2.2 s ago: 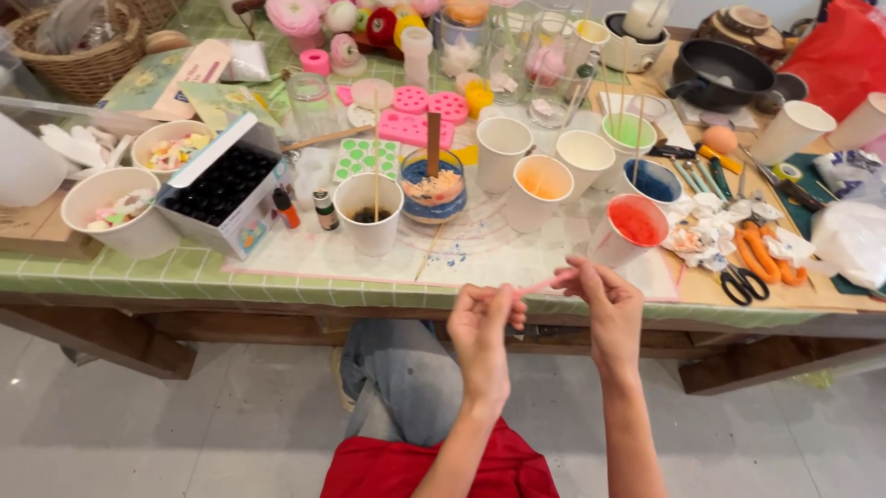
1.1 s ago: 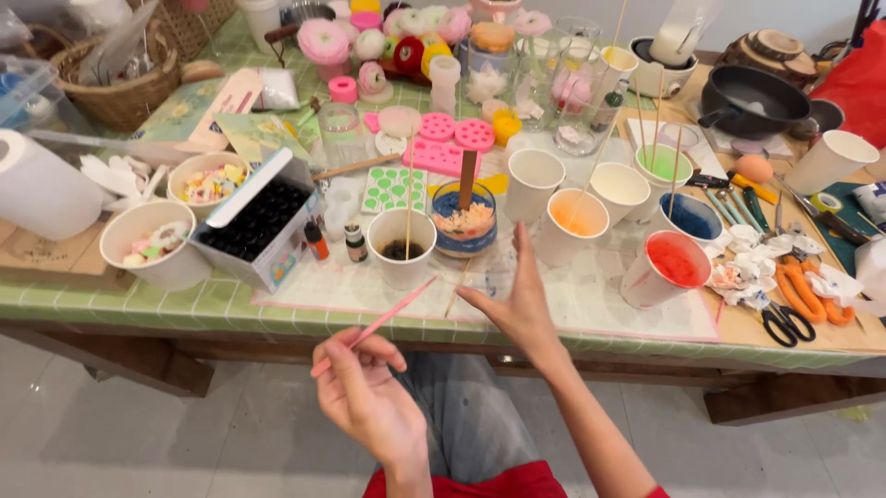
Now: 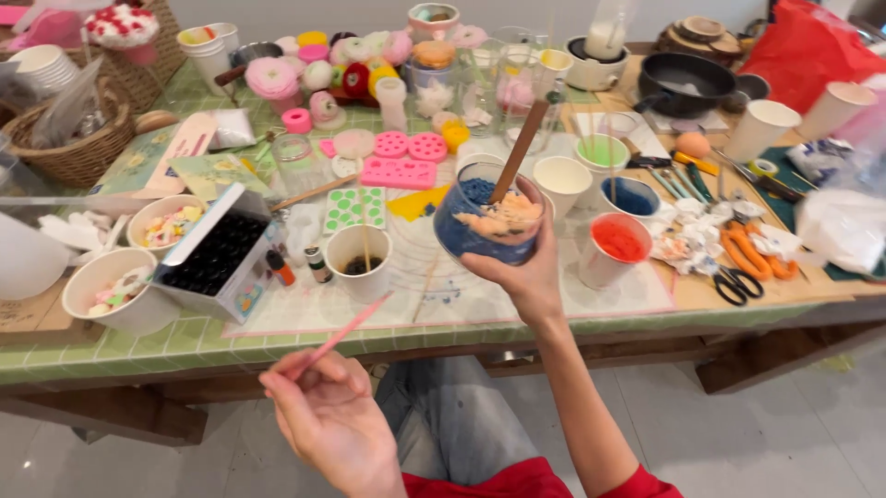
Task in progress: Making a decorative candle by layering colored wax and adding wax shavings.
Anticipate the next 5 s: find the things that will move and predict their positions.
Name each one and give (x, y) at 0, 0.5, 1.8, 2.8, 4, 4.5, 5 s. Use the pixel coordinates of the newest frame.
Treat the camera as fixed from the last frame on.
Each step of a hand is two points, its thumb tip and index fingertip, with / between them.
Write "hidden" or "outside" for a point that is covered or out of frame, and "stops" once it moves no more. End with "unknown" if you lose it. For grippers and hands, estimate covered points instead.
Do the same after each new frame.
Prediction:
pink plastic spoon: (336, 338) (493, 182) (499, 177) (517, 198) (495, 178) (567, 246) (631, 316)
glass of layered wax with wooden wick: (490, 216) (714, 328) (597, 315) (591, 310) (595, 308) (605, 312) (618, 320)
left hand: (262, 384)/(307, 357) (478, 159)/(482, 171) (490, 158)/(495, 156) (517, 193)/(514, 189) (468, 147)/(474, 162) (530, 214)/(532, 231) (615, 320)/(604, 317)
right hand: (463, 259)/(517, 177) (699, 376)/(770, 312) (597, 349)/(629, 288) (590, 339)/(618, 284) (596, 340)/(625, 292) (595, 345)/(647, 294) (611, 361)/(663, 300)

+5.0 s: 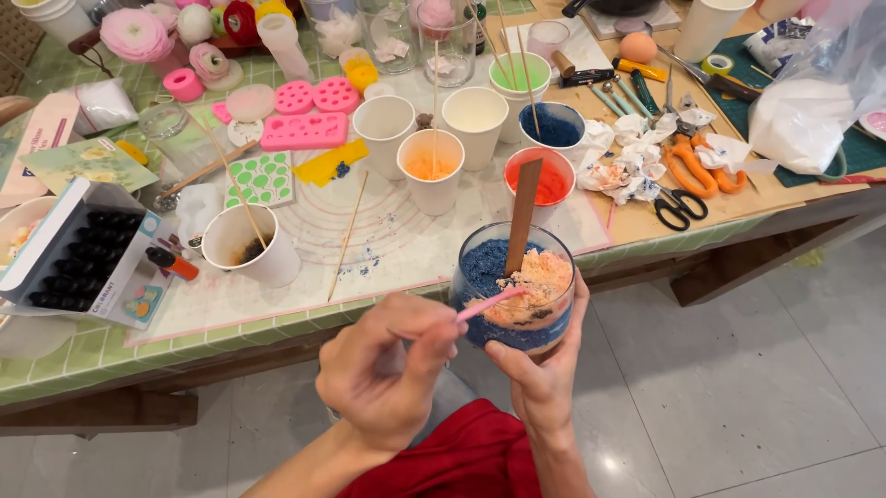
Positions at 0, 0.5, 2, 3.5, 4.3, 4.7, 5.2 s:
pink plastic spoon: (468, 313) (448, 325) (438, 275) (462, 268) (460, 268) (458, 279) (459, 282)
left hand: (446, 322)/(438, 317) (422, 334)/(414, 325) (375, 231)/(393, 249) (421, 214)/(429, 237) (408, 250)/(419, 252) (397, 254)/(418, 255) (397, 249)/(422, 256)
right hand: (492, 346)/(559, 262) (492, 355)/(565, 265) stops

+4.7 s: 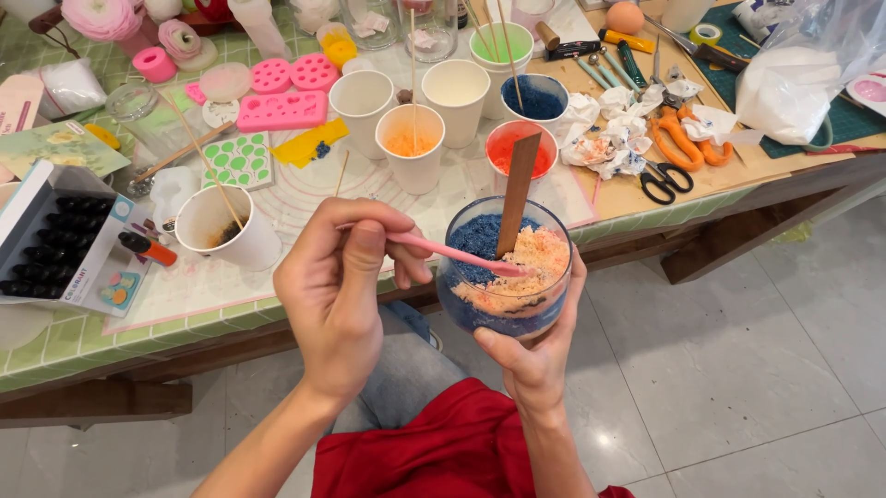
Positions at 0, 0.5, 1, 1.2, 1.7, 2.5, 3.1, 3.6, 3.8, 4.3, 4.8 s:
pink plastic spoon: (438, 248) (440, 252) (448, 244) (445, 244) (443, 248) (441, 242) (439, 242) (437, 232) (418, 219) hidden hidden
glass of layered wax with wooden wick: (504, 268) (502, 269) (503, 267) (503, 268) (503, 268) (502, 267) (502, 267) (502, 266) (504, 265) (555, 241) (599, 240)
left hand: (373, 223)/(397, 225) (374, 218)/(402, 226) (372, 209)/(400, 214) (378, 210)/(408, 216) (373, 212)/(404, 221) (373, 201)/(403, 213) (372, 202)/(402, 214) (364, 194)/(392, 202) (325, 182)/(357, 191) (478, 205)/(519, 186) (563, 256)/(579, 237)
right hand: (481, 334)/(555, 237) (480, 332)/(552, 237) (481, 328)/(553, 235) (480, 328)/(553, 237) (479, 330)/(553, 236) (478, 328)/(551, 237) (479, 331)/(550, 237) (479, 326)/(552, 235) (485, 324)/(552, 236) (513, 281)/(612, 222) (547, 273)/(641, 223)

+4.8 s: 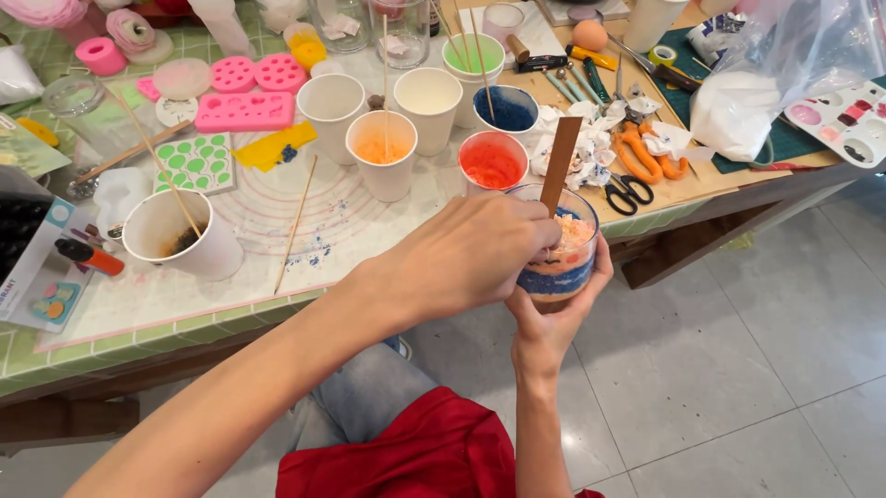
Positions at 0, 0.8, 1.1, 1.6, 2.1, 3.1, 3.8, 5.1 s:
pink plastic spoon: hidden hidden hidden hidden hidden (570, 216) hidden (427, 197)
glass of layered wax with wooden wick: (555, 249) (550, 254) (556, 255) (590, 252) (510, 261) (531, 268) (532, 266) (518, 255)
left hand: (520, 266)/(535, 247) (520, 265)/(528, 244) (514, 240)/(527, 226) (374, 184)/(390, 174) (416, 135)/(415, 138) (547, 261)/(534, 229) (537, 257)/(542, 227) (392, 148)/(394, 155)
right hand: (505, 282)/(594, 233) (504, 291)/(583, 233) (536, 302)/(586, 233) (577, 300)/(608, 237) (480, 320)/(567, 241) (470, 295)/(577, 243) (474, 300)/(578, 244) (487, 313)/(571, 238)

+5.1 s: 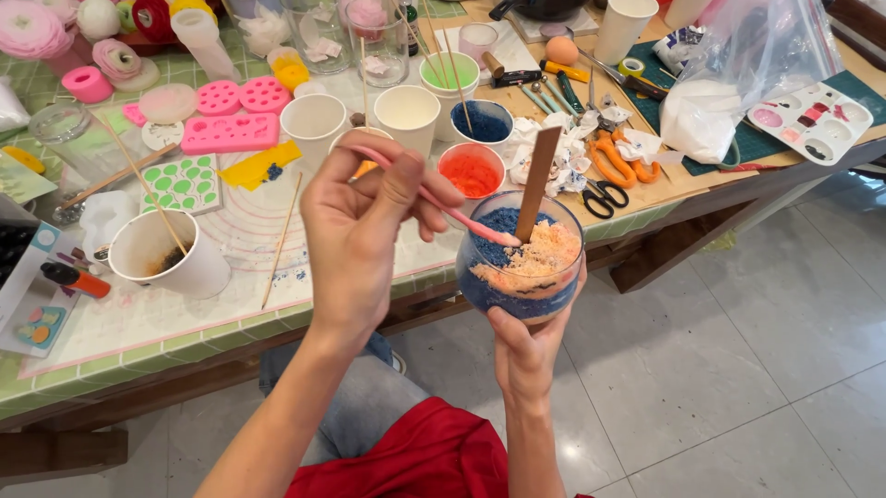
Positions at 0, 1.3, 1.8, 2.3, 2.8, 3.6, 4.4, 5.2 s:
pink plastic spoon: (438, 202) (473, 212) (475, 208) (474, 209) (462, 214) (458, 216) stops
left hand: (405, 156)/(405, 163) (458, 161)/(459, 175) (461, 163)/(462, 177) (457, 159)/(461, 174) (443, 167)/(448, 180) (442, 170)/(447, 184) (431, 169)/(441, 180) (430, 169)/(439, 178)

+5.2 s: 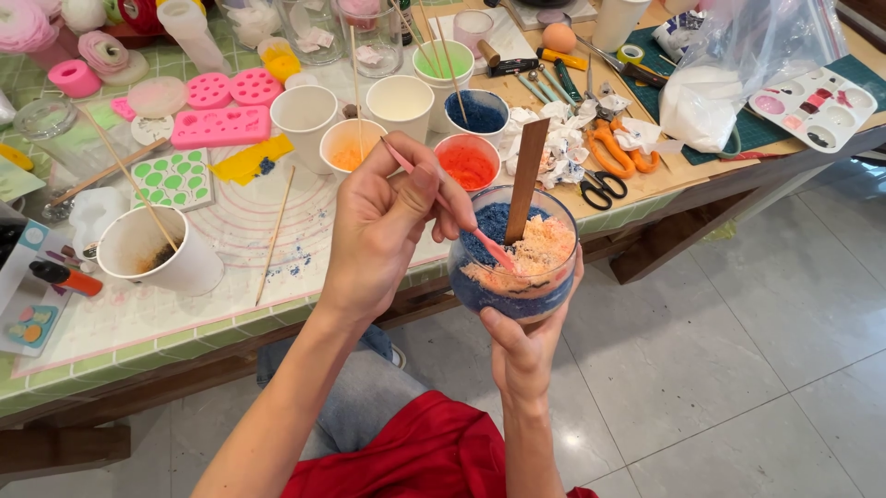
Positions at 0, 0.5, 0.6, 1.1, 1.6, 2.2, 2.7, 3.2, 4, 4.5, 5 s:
pink plastic spoon: (448, 206) (459, 209) (458, 208) (467, 204) (450, 198) (449, 203) (265, 115) (313, 145) (345, 159) (303, 142) (314, 161)
glass of layered wax with wooden wick: (514, 255) (513, 252) (512, 253) (512, 251) (515, 252) (514, 253) (585, 236) (601, 236) (600, 241) (572, 238) (493, 248)
left hand: (422, 164)/(432, 173) (429, 160)/(441, 172) (435, 162)/(443, 174) (447, 158)/(454, 169) (423, 155)/(433, 165) (426, 160)/(433, 173) (180, 79)/(219, 93) (306, 105)/(307, 108) (343, 142)/(346, 144) (276, 129)/(286, 130) (250, 145)/(266, 145)
right hand: (487, 315)/(567, 233) (487, 313)/(565, 233) (486, 315)/(565, 234) (485, 312)/(566, 234) (490, 311)/(565, 232) (490, 311)/(567, 237) (548, 264)/(625, 238) (564, 257)/(634, 238) (564, 263)/(627, 232) (540, 267)/(591, 224) (473, 298)/(512, 239)

